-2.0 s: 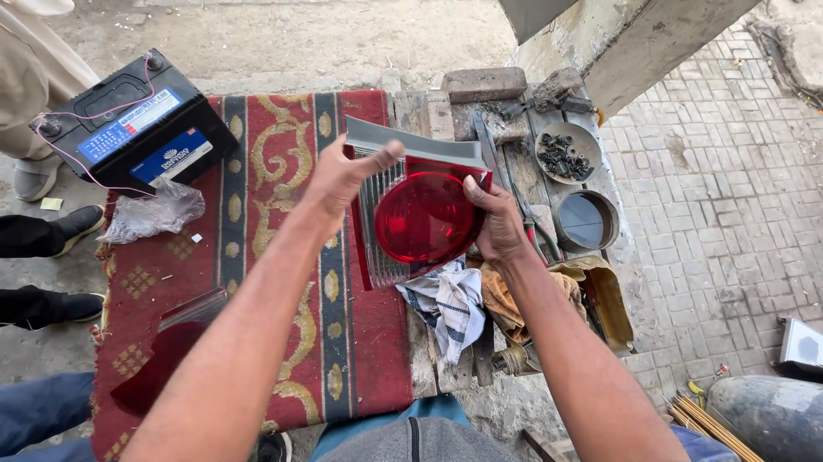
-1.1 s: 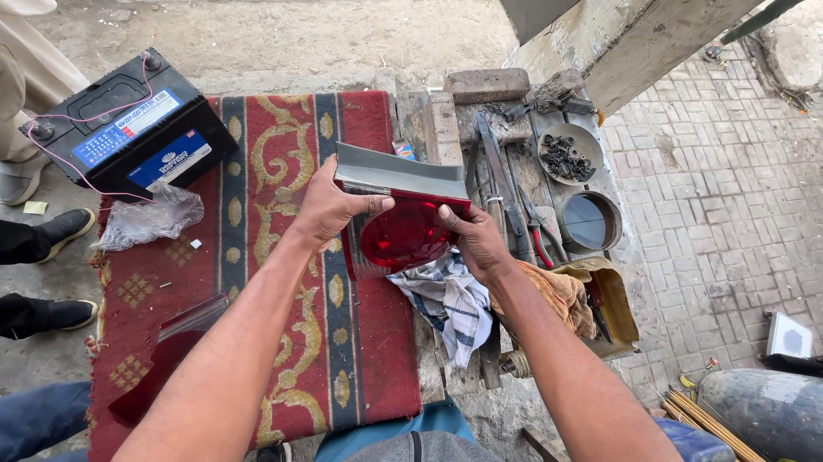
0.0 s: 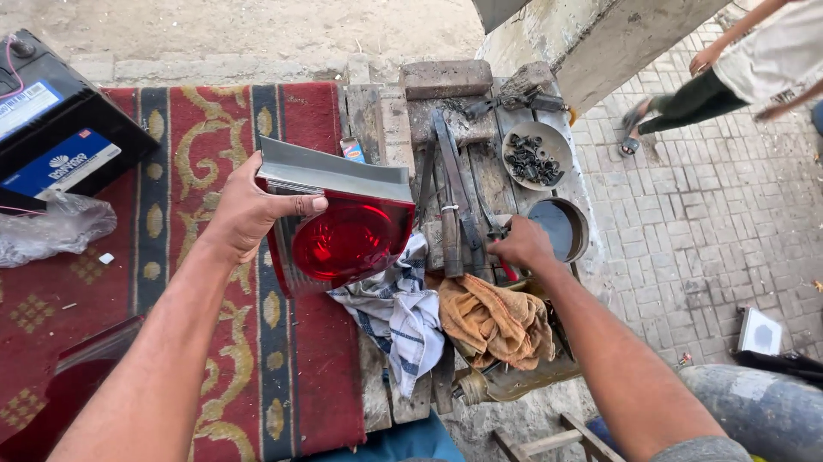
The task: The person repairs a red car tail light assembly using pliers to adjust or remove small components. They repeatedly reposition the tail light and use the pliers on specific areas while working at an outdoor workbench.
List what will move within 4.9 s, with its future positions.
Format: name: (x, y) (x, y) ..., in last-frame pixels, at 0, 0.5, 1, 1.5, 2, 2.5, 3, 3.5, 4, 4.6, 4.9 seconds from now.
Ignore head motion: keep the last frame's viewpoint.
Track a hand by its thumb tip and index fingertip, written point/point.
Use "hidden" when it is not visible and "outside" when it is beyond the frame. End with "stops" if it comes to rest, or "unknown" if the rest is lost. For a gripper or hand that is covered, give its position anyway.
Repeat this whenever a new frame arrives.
red tail light assembly: (338, 218) (346, 223) (338, 222) (334, 221) (328, 221) (328, 221) (319, 219) stops
red-handled pliers: (498, 239) (487, 125) (455, 119) (466, 117) (463, 113) (462, 115) (452, 114) stops
left hand: (329, 209)/(300, 164) (344, 218)/(313, 170) (329, 220)/(300, 173) (326, 218)/(297, 176) (317, 217)/(286, 176) (310, 217)/(279, 173) (311, 216)/(279, 171) (308, 213)/(276, 167) stops
right hand: (483, 251)/(505, 234) (498, 141)/(499, 131) (484, 121)/(483, 121) (490, 117)/(491, 117) (489, 119)/(492, 120) (488, 112)/(491, 120) (478, 105)/(479, 112) stops

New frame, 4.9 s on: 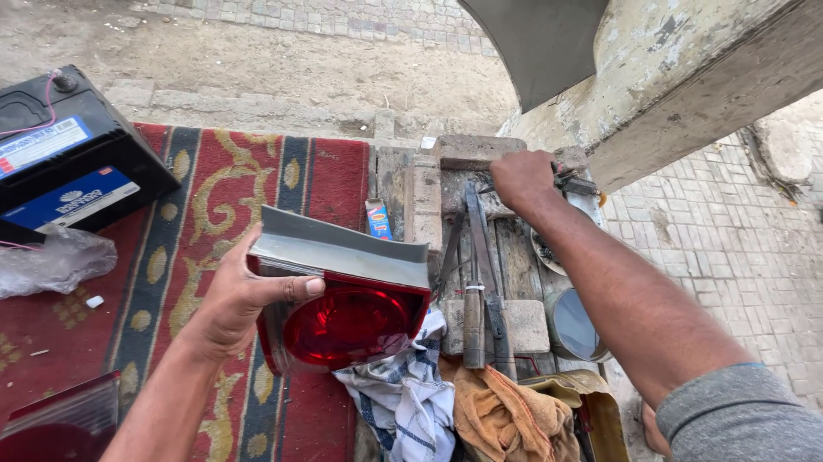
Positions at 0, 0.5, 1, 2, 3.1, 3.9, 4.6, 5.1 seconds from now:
right hand: (512, 180)/(511, 187) (506, 182)/(515, 190) (508, 183)/(515, 186) (525, 193)/(526, 198) (525, 178)/(517, 201) (523, 188)/(518, 197) (524, 183)/(521, 201) (510, 197)/(519, 200)

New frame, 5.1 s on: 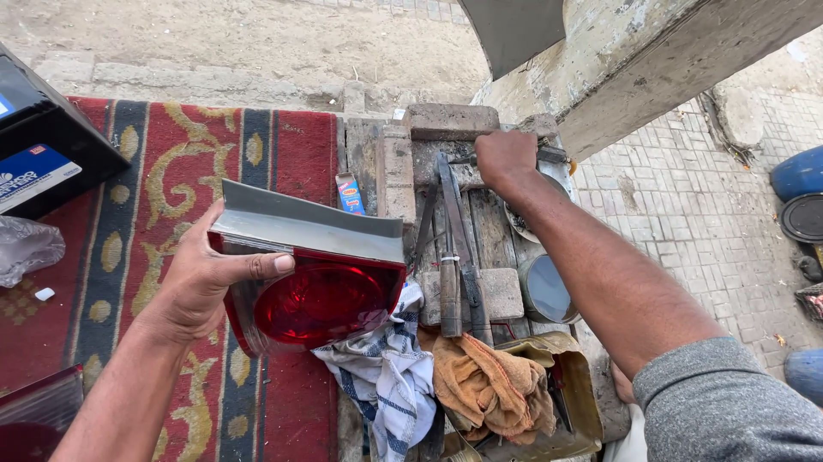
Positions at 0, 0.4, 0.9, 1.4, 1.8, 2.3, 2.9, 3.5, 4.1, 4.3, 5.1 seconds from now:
red tail light assembly: (311, 269) (313, 270) (316, 273) (318, 273) (339, 279) (364, 290) (361, 294) (358, 280) (370, 294) (373, 292) (367, 296)
red-handled pliers: (468, 160) (474, 160) (476, 162) (478, 163) (486, 178) (485, 179) (482, 179) (493, 225) (492, 299) (495, 315) (486, 329)
left hand: (287, 264)/(271, 209) (284, 260)/(238, 196) (289, 265)/(274, 207) (289, 264)/(249, 197) (318, 279)/(293, 218) (353, 293)/(336, 229) (357, 279)/(310, 205) (347, 242)/(342, 199) (371, 259)/(358, 209) (355, 255)/(345, 212) (355, 257)/(345, 214)
right hand: (479, 166)/(488, 169) (491, 162)/(496, 171) (488, 155)/(493, 154) (495, 170)/(494, 173) (484, 199)/(489, 182) (488, 189)/(488, 181) (491, 193)/(486, 195) (486, 241)/(499, 223) (483, 306)/(493, 297) (489, 323)/(499, 311) (481, 336)/(483, 323)

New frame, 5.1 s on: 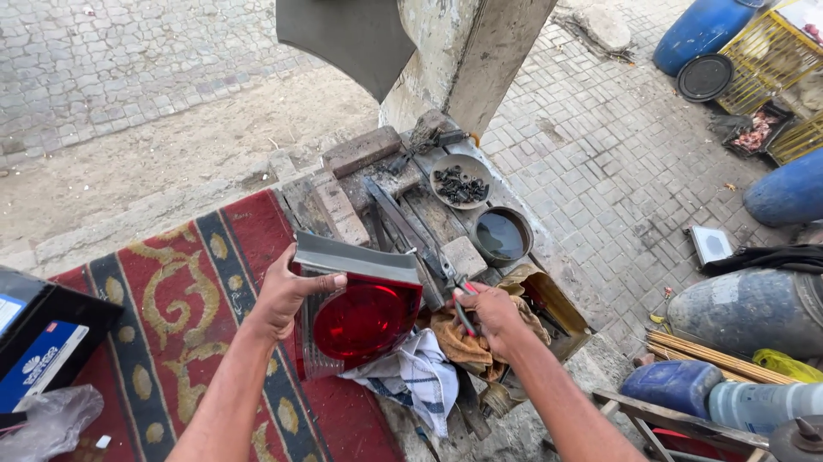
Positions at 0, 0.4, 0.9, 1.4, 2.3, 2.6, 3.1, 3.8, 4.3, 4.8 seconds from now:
red tail light assembly: (356, 305) (339, 306) (360, 298) (358, 297) (356, 292) stops
red-handled pliers: (460, 289) (447, 273) (443, 196) (398, 174) hidden hidden hidden hidden hidden hidden
left hand: (333, 281)/(311, 256) (335, 287)/(311, 264) (347, 271)/(332, 239) (342, 267)/(300, 243) (338, 267)/(304, 239) (342, 269)/(328, 241) (336, 275)/(316, 251) (353, 270)/(330, 244) stops
right hand: (457, 295)/(457, 286) (438, 284)/(429, 266) (444, 210)/(447, 190) (430, 176)/(419, 190) (405, 174)/(408, 167) (399, 166)/(401, 166) (408, 166)/(411, 175) (404, 169)/(404, 170) (409, 168)/(408, 171) (411, 172)/(411, 173)

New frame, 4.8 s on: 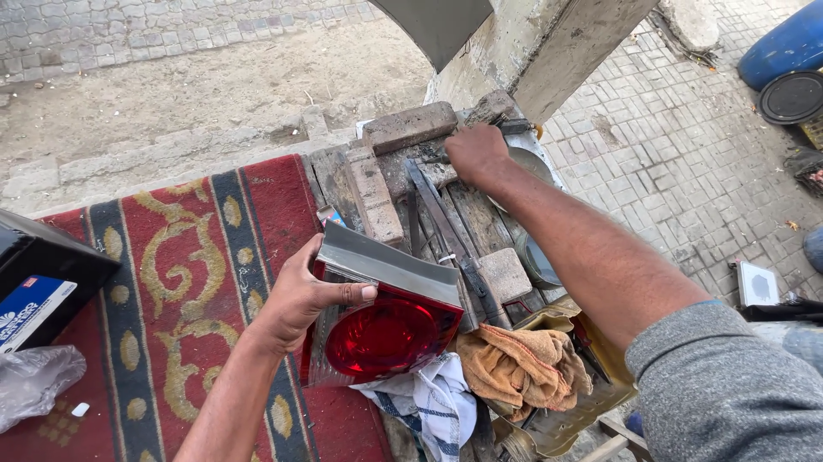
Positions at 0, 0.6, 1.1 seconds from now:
right hand: (462, 163)/(461, 163) (469, 187)/(471, 182) (469, 198)/(470, 194)

